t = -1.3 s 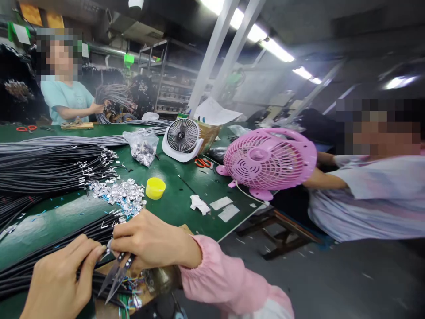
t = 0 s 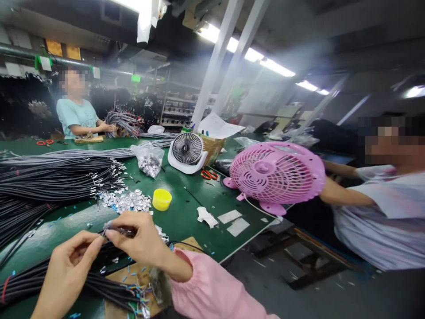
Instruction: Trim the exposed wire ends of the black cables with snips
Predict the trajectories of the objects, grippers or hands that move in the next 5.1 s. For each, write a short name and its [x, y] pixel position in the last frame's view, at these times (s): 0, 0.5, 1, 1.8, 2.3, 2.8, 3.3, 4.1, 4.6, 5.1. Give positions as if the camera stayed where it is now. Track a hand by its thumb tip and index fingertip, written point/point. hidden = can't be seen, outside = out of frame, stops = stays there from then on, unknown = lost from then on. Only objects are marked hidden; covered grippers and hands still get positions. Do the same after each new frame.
small black snips: [126, 231] [127, 225] [132, 240] [130, 242] [131, 242] [131, 242] stops
black cable with exposed wires: [102, 234] [105, 245] [104, 241] [93, 243] [94, 247] [95, 248] [97, 247] [95, 243] [97, 241] [99, 240]
left hand: [108, 240]/[105, 245] [114, 242]/[100, 261] [100, 245]/[104, 251] [91, 244]/[91, 258] [85, 247]/[90, 257] [82, 253]/[88, 258] [99, 262]/[94, 256] [92, 236]/[91, 267] [99, 242]/[98, 247] [96, 243]/[97, 242]
right hand: [107, 232]/[108, 238] [102, 237]/[105, 245] [108, 239]/[114, 249] [106, 242]/[99, 242] [105, 244]/[99, 246] [105, 243]/[102, 246] [105, 242]/[103, 247] [108, 239]/[105, 242] [107, 243]/[105, 241] [110, 239]/[106, 239]

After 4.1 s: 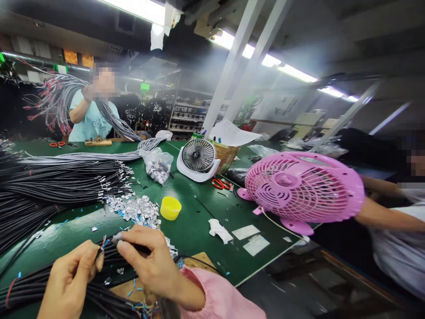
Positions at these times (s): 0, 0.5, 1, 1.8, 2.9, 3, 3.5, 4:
small black snips: [141, 250] [141, 252] [141, 249] [142, 241] [120, 238] [115, 235] [134, 220] [131, 239]
black cable with exposed wires: [101, 250] [104, 248] [105, 246] [107, 252] [96, 263] [100, 240] [107, 244] [109, 243]
left hand: [99, 243]/[96, 275] [106, 250]/[104, 255] [103, 250]/[104, 248] [106, 250]/[103, 266] [107, 250]/[87, 284] [111, 245]/[97, 265] [112, 250]/[105, 254] [108, 250]/[103, 252]
right hand: [115, 246]/[111, 248] [113, 250]/[111, 248] [117, 246]/[112, 246] [114, 239]/[125, 248] [94, 245]/[112, 264] [99, 235]/[112, 248] [115, 220]/[130, 235] [105, 235]/[115, 249]

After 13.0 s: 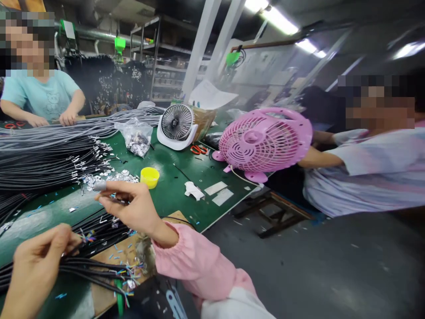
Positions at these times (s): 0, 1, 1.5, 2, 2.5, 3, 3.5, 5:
small black snips: [117, 198] [118, 194] [113, 208] [111, 214] [115, 214] [115, 223] [120, 211] [114, 213]
black cable with exposed wires: [78, 241] [81, 193] [77, 213] [76, 213] [77, 214] [88, 221] [98, 220] [77, 215]
left hand: [80, 221]/[80, 242] [84, 196]/[84, 191] [85, 209]/[82, 215] [77, 210]/[76, 221] [75, 209]/[78, 230] [97, 216]/[90, 242] [92, 219]/[98, 230] [77, 215]/[82, 211]
right hand: [93, 205]/[85, 190] [101, 191]/[91, 183] [89, 210]/[81, 202] [86, 212]/[90, 233] [90, 210]/[85, 219] [93, 217]/[82, 213] [101, 218]/[92, 213] [88, 218]/[89, 216]

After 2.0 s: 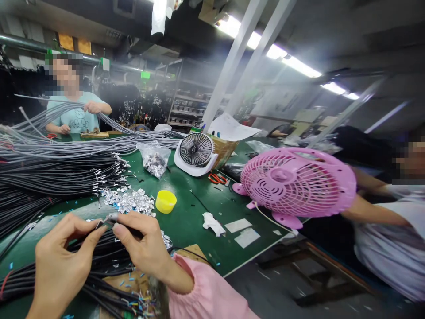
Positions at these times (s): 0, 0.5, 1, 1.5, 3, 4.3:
small black snips: [133, 232] [136, 233] [136, 243] [140, 231] [135, 232] [137, 240]
black cable with exposed wires: [102, 224] [102, 225] [112, 235] [118, 235] [102, 226] [100, 231]
left hand: [104, 221]/[99, 232] [107, 221]/[100, 242] [123, 232]/[109, 258] [113, 233]/[117, 247] [104, 227]/[106, 223] [108, 224]/[92, 257]
right hand: [112, 225]/[110, 247] [114, 224]/[107, 232] [115, 231]/[106, 225] [121, 234]/[114, 226] [111, 231]/[111, 230] [114, 230]/[111, 254]

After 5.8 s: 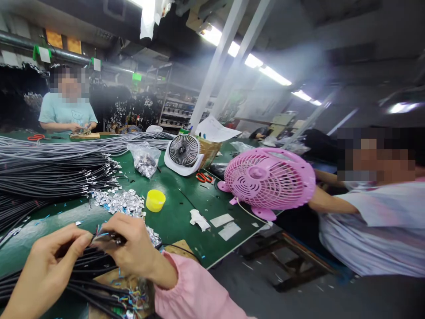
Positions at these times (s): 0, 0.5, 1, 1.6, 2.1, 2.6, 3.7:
small black snips: [113, 237] [128, 237] [128, 210] [129, 224] [124, 234] stops
black cable with exposed wires: [92, 239] [105, 238] [90, 236] [95, 234] [86, 229] [88, 230] [93, 230]
left hand: [101, 235]/[97, 248] [105, 233]/[99, 249] [92, 235]/[85, 250] [97, 234]/[97, 232] [82, 237]/[85, 230] [82, 238]/[86, 234] [80, 243]/[90, 230]
right hand: [100, 233]/[105, 240] [101, 231]/[115, 246] [111, 206]/[112, 212] [100, 229]/[103, 237] [101, 229]/[94, 235] [102, 226]/[98, 236] [102, 228]/[98, 238]

